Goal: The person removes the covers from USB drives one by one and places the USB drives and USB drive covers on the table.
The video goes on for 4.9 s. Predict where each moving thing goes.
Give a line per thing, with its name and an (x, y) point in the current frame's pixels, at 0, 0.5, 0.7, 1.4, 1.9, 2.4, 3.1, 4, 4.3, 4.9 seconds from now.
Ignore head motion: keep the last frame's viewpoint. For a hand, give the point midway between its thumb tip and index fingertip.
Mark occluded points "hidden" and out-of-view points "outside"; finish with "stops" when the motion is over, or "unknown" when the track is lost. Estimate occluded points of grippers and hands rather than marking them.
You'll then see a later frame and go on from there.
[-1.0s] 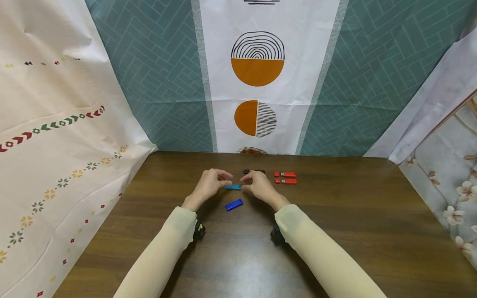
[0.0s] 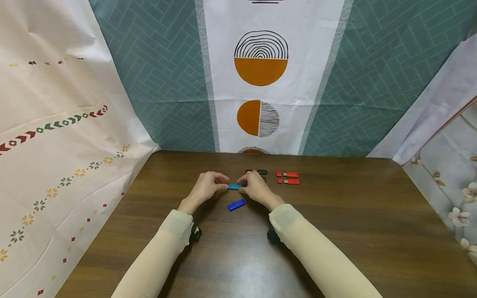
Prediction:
light blue USB drive: (236, 187) (236, 187) (236, 187) (241, 184) (251, 183) (257, 183) (271, 185) (281, 187) (281, 187) (282, 190)
light blue USB cap: (229, 186) (229, 186) (229, 186) (233, 183) (243, 182) (249, 182) (262, 184) (271, 186) stops
left hand: (226, 185) (226, 185) (227, 185) (229, 182) (241, 181) (249, 183) (263, 186) (272, 187) (272, 188) (273, 191)
right hand: (235, 187) (234, 189) (235, 189) (239, 186) (249, 185) (256, 184) (271, 186) (279, 188) (280, 189) (281, 191)

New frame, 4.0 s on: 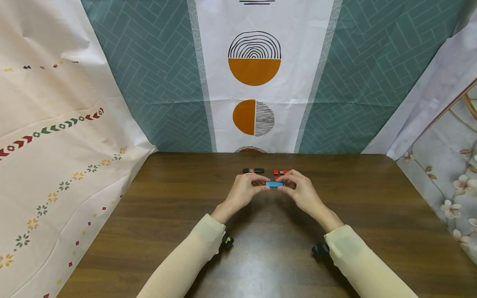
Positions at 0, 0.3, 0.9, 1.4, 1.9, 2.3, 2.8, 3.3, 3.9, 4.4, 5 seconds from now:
light blue USB drive: (277, 185) (277, 185) (279, 188) (286, 185) (284, 186) (282, 185) (277, 184) (267, 184) (262, 184) (259, 185) (257, 184)
light blue USB cap: (268, 184) (267, 184) (269, 187) (264, 185) (262, 185) (261, 185) (254, 183) (249, 184) stops
left hand: (268, 185) (268, 186) (269, 189) (263, 187) (261, 185) (260, 184) (254, 182) (248, 183) stops
right hand: (275, 186) (275, 186) (277, 189) (284, 188) (283, 188) (281, 187) (276, 186) (266, 184) (261, 185) (258, 185) (256, 185)

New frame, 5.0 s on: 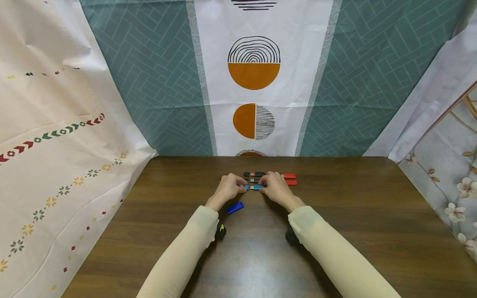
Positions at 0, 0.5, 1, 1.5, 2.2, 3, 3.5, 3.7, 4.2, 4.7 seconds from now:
left hand: (245, 187) (244, 187) (246, 186) (245, 186) (239, 192) (231, 198) (228, 202) stops
right hand: (257, 189) (256, 188) (256, 188) (255, 188) (250, 191) (240, 202) (236, 205) stops

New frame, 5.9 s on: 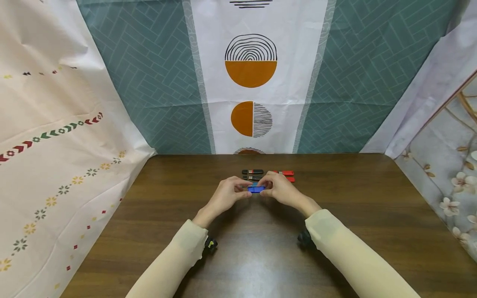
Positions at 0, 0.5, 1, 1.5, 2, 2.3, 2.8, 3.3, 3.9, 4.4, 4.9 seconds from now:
dark blue USB drive: (259, 190) (272, 187) (277, 186) (275, 186) (274, 186) (274, 187) (275, 187) (278, 186) (285, 182) (288, 182) (290, 181)
dark blue USB cap: (250, 190) (264, 187) (268, 186) (266, 186) (265, 186) (265, 187) (266, 186) (265, 186) (261, 182) (262, 181) (269, 182)
left hand: (250, 190) (262, 187) (269, 187) (267, 187) (266, 187) (265, 187) (266, 188) (263, 187) (261, 183) (262, 182) (270, 183)
right hand: (256, 191) (271, 189) (275, 188) (273, 186) (271, 187) (272, 188) (273, 188) (278, 187) (283, 183) (287, 183) (288, 182)

